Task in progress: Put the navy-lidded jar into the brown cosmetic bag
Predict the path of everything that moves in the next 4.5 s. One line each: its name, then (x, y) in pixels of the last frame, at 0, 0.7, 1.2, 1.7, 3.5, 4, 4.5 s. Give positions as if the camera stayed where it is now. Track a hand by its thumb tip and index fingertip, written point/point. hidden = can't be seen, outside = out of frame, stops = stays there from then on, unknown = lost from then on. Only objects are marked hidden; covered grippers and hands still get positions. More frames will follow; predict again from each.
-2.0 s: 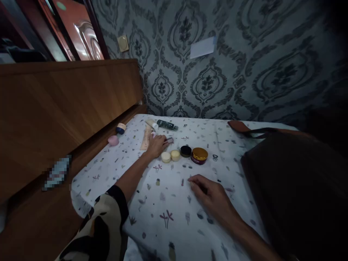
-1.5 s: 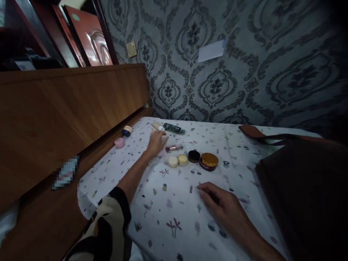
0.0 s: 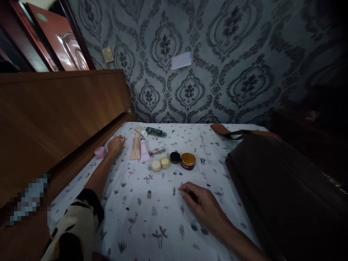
navy-lidded cream jar: (122, 141) (122, 148) (122, 155) (128, 168) (186, 199) (189, 194) (202, 191)
left hand: (125, 139)/(122, 140) (125, 140)/(121, 138) (124, 148)/(122, 153) (131, 164)/(129, 164) unknown
right hand: (182, 190)/(179, 195) (183, 191)/(180, 196) (183, 191)/(179, 195) (184, 195)/(178, 196) (173, 204)/(174, 180) (169, 200)/(175, 175) (181, 186)/(186, 170)

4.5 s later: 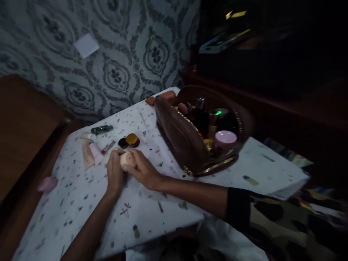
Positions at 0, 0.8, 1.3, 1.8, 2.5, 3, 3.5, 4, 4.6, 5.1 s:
navy-lidded cream jar: (127, 161) (126, 166) (132, 161) (131, 165) (125, 163) (131, 163) stops
right hand: (122, 166)/(124, 151) (123, 169)/(122, 155) (132, 144)/(132, 156) (127, 148)/(132, 159) (119, 169)/(122, 152) (126, 147)/(131, 158) (131, 148)/(135, 160) (129, 153)/(132, 156) (132, 147)/(136, 156) (132, 151)/(134, 156)

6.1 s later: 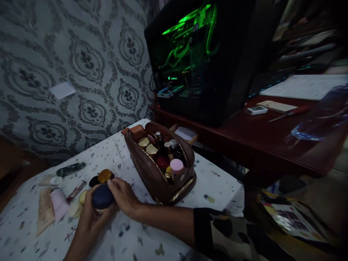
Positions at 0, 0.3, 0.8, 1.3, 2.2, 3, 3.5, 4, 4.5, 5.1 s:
navy-lidded cream jar: (103, 199) (103, 188) (121, 132) (145, 130) (146, 133) (147, 132) hidden hidden hidden (141, 135)
left hand: (111, 199)/(102, 184) (113, 190)/(100, 175) (129, 133)/(117, 122) (147, 135)/(142, 126) (144, 138)/(143, 130) (147, 138)/(143, 129) (147, 136)/(143, 128) (148, 135)/(143, 129) (146, 139)/(145, 129) (139, 120)/(136, 126)
right hand: (108, 181)/(108, 188) (111, 171)/(106, 182) (118, 171)/(102, 189) (111, 181)/(101, 194) (109, 186)/(101, 199) (106, 188)/(99, 201) (106, 193)/(98, 205) stops

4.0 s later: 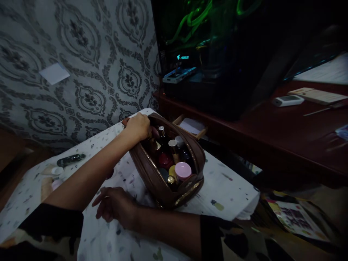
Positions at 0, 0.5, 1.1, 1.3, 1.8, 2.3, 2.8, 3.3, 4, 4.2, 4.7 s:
lip gloss with silver cap: (75, 184) (75, 184) (75, 184) (75, 184) (75, 184) (75, 184) (77, 182) (73, 183) (76, 181) (74, 181) (62, 190)
small ivory jar: (75, 202) (75, 202) (75, 202) (75, 202) (75, 202) (75, 202) (75, 202) (75, 202) (76, 189) stops
small pale yellow jar: (85, 190) (85, 190) (85, 190) (85, 190) (85, 190) (85, 190) (85, 190) (85, 190) (83, 180) stops
pink cosmetic tube: (58, 190) (58, 190) (58, 190) (58, 190) (58, 190) (58, 190) (58, 190) (58, 190) (58, 190) (58, 190) (45, 197)
beige cosmetic tube: (46, 188) (46, 188) (46, 188) (46, 188) (46, 188) (46, 188) (46, 188) (46, 188) (46, 188) (46, 188) (33, 207)
left hand: (149, 129)/(144, 121) (147, 133)/(147, 121) (139, 111)/(136, 118) (121, 127)/(123, 129) (95, 188)/(101, 184) (72, 183)/(73, 180) (77, 184)/(78, 183) (76, 184)/(76, 183) (76, 186)/(79, 182) (75, 187)/(77, 185) (66, 190)/(69, 189)
right hand: (103, 190)/(93, 205) (106, 189)/(94, 204) (104, 191)/(96, 203) (100, 196)/(98, 203) (93, 195)/(107, 198) (90, 199)/(104, 205) (91, 217)/(97, 220) (79, 216)/(74, 214) (77, 217)/(76, 196) (79, 216)/(79, 196) (80, 216)/(75, 200)

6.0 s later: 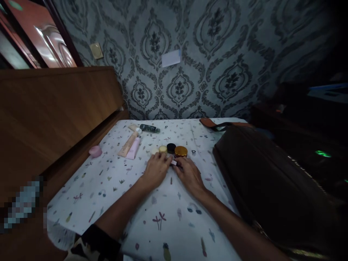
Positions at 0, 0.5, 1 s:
left hand: (167, 164)/(172, 157) (165, 164)/(168, 159) (145, 147)/(145, 146)

